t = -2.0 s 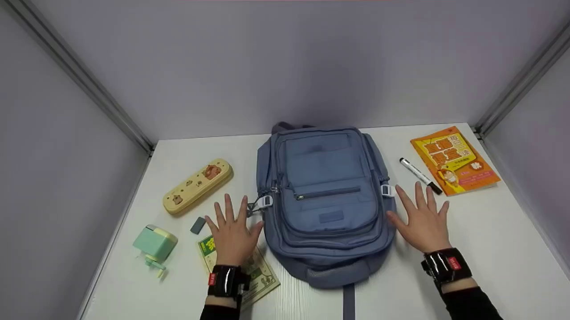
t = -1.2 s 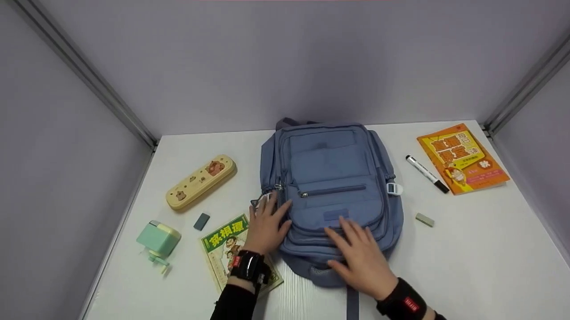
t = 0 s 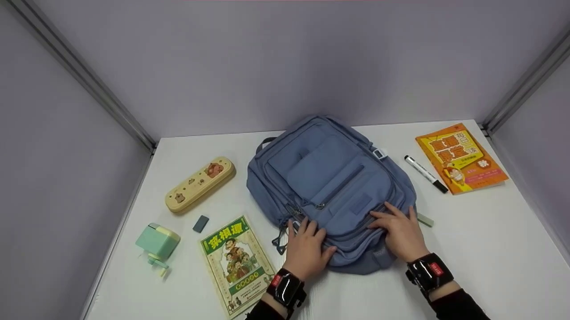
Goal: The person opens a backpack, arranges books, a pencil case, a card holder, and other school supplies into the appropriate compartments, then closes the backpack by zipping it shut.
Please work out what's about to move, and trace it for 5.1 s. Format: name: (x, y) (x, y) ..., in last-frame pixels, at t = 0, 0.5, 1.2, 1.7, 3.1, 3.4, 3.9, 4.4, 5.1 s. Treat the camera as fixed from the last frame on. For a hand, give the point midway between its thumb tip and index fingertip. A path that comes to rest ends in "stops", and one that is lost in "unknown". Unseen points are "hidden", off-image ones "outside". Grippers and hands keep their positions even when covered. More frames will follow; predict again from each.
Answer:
left hand: (329, 240) (331, 236) (277, 201) (283, 215) (287, 220) (289, 220) (281, 218) (306, 222) (366, 243)
right hand: (381, 228) (386, 222) (348, 249) (368, 234) (337, 259) (364, 260) (397, 249) (401, 244) (400, 243)

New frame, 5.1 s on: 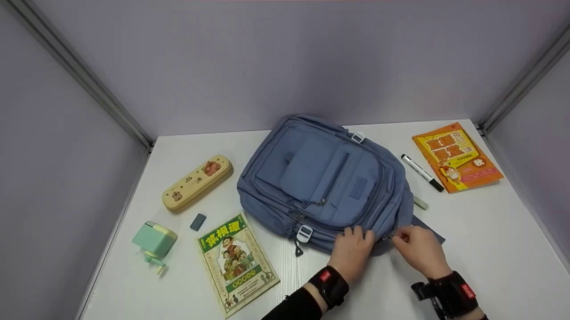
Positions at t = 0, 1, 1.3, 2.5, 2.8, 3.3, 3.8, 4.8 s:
left hand: (363, 241) (331, 249) (316, 250) (364, 242) (362, 242) (348, 249) (334, 250) (327, 250)
right hand: (397, 241) (413, 220) (414, 217) (410, 223) (411, 223) (410, 220) (406, 206) (398, 187)

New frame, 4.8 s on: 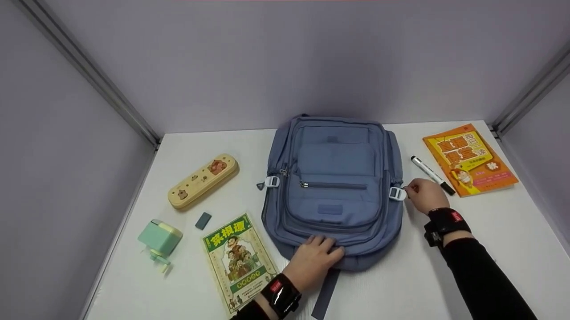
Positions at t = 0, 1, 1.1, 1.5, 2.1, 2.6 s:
blue backpack: (333, 191) (333, 192) (332, 191) (333, 191) (337, 186) (345, 186)
left hand: (333, 253) (226, 266) (224, 274) (228, 279) (224, 278) (212, 279)
right hand: (407, 190) (358, 247) (360, 245) (364, 237) (387, 177) (405, 131)

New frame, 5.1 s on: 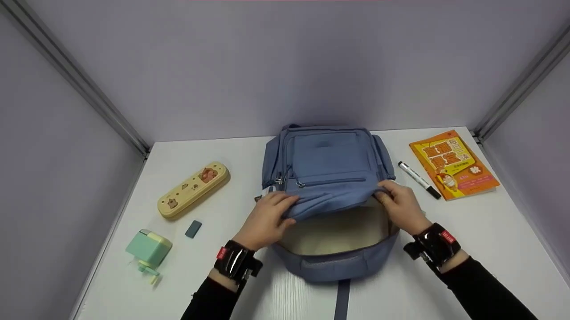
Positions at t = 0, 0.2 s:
left hand: (296, 207) (293, 229)
right hand: (373, 193) (366, 218)

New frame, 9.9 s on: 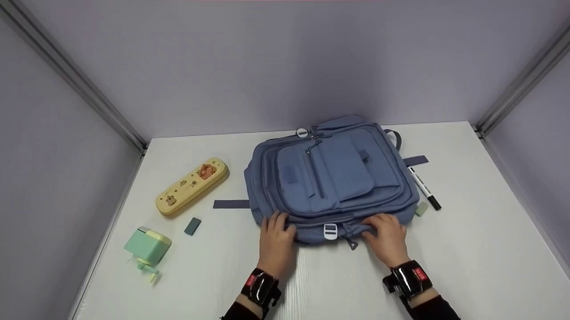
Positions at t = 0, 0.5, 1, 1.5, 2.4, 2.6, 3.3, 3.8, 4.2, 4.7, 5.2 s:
blue backpack: (330, 180) (330, 181) (330, 180) (330, 180) (331, 177) (330, 182) (324, 194) (323, 194) (328, 196) (329, 198) (321, 197)
left hand: (290, 234) (349, 247) (351, 242) (322, 252) (262, 233) (271, 250) (306, 276) (305, 272) (267, 254) (279, 275) (304, 273)
right hand: (362, 229) (362, 228) (362, 229) (365, 225) (373, 222) (378, 219) (384, 205) (334, 257) (354, 247) (376, 230) (386, 214)

